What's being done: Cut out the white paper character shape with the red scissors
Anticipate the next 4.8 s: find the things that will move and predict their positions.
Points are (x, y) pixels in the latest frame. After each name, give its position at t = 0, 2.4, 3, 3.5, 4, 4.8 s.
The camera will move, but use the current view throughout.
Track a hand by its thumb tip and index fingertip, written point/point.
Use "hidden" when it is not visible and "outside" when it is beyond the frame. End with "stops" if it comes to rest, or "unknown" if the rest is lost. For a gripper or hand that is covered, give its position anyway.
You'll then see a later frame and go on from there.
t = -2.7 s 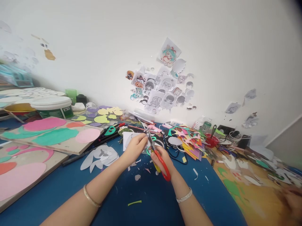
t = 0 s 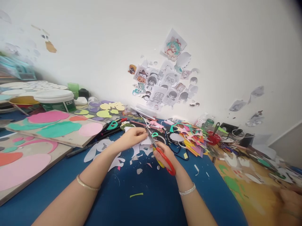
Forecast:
red-handled scissors: (159, 153) (165, 148) (170, 146) (176, 145) (172, 144) (175, 145)
white printed paper sheet with cut-out holes: (143, 146) (146, 143) (164, 134) (161, 138) (158, 138) (163, 136)
left hand: (149, 135)/(140, 139) (137, 137)/(136, 139) (158, 142)/(157, 143) (150, 130)/(149, 133) (156, 137)/(150, 123) (159, 138)/(157, 143)
right hand: (153, 150)/(151, 148) (158, 141)/(159, 141) (164, 137)/(164, 132) (170, 140)/(170, 132) (168, 142)/(168, 132) (171, 141)/(170, 131)

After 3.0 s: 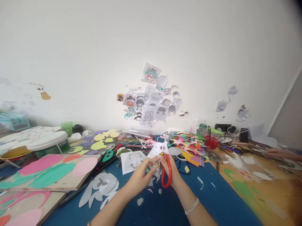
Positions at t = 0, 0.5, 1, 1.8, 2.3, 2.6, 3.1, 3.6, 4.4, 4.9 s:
red-handled scissors: (167, 164) (172, 162) (169, 161) (171, 162) (172, 164) (172, 165) (160, 171) stops
white printed paper sheet with cut-out holes: (158, 153) (156, 158) (154, 158) (158, 155) (154, 145) (142, 138) (137, 138) (138, 142) (140, 146) (139, 146)
left hand: (153, 163)/(153, 164) (143, 152)/(144, 155) (150, 158)/(144, 145) (153, 158)/(154, 163) (152, 148)/(145, 155) (143, 140)/(136, 148) (138, 142)/(131, 151) (142, 144)/(134, 153) (145, 146)/(138, 156) (144, 146)/(137, 157)
right hand: (158, 156)/(159, 150) (164, 157)/(164, 149) stops

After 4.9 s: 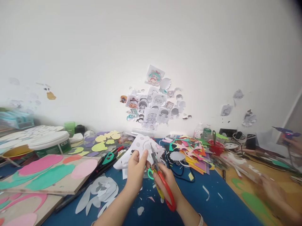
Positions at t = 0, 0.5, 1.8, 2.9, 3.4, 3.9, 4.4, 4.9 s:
red-handled scissors: (160, 177) hidden (162, 176) (167, 179) stops
left hand: (147, 150)/(139, 161) (146, 149)/(138, 161) (148, 149)/(141, 160) (144, 151)/(133, 158) stops

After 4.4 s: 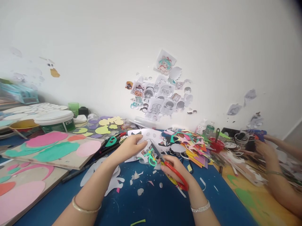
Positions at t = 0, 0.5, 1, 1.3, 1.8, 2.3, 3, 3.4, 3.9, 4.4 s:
left hand: (149, 142)/(138, 145) (148, 142)/(138, 145) (148, 142)/(137, 145) (147, 143)/(137, 145) (147, 143)/(136, 146) (148, 146)/(147, 147) (150, 137)/(148, 146) (151, 136)/(150, 146) (150, 136)/(147, 148) (154, 141)/(151, 151)
right hand: (159, 167)/(159, 167) (159, 168)/(160, 168) (159, 167)/(159, 168) (160, 168)/(160, 168) (161, 168)/(160, 169) (160, 162)/(160, 163) (156, 162)/(156, 163) (157, 162)/(155, 163) (158, 164)/(155, 163) (164, 161)/(156, 160)

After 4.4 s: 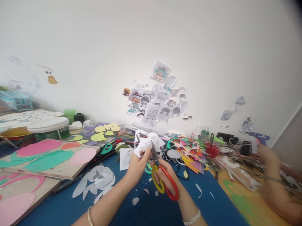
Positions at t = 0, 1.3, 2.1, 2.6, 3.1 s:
left hand: (149, 148)/(147, 158) (148, 146)/(146, 157) (147, 146)/(143, 157) (146, 145)/(143, 154) (146, 145)/(141, 154)

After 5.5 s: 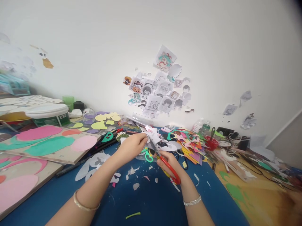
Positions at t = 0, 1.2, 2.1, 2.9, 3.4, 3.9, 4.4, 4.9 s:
red-handled scissors: (163, 161) (163, 160) (163, 161) (159, 163) (158, 164) (160, 162) (161, 159) (166, 154)
white printed paper sheet with cut-out holes: (153, 138) (147, 147) (145, 150) (140, 160) (140, 160) (140, 160) (144, 161) (144, 142)
left hand: (147, 138)/(142, 144) (147, 137)/(142, 143) (145, 139)/(140, 144) (112, 159)/(108, 160) (99, 163)/(99, 161) (106, 146)/(110, 145) (143, 164)/(148, 157) (145, 133)/(139, 141)
right hand: (155, 160)/(155, 160) (156, 159)/(154, 159) (155, 161)/(154, 161) (152, 158)/(154, 154) (152, 160)/(153, 156) (153, 157)/(155, 153) (155, 153)/(156, 150) (159, 149)/(161, 143)

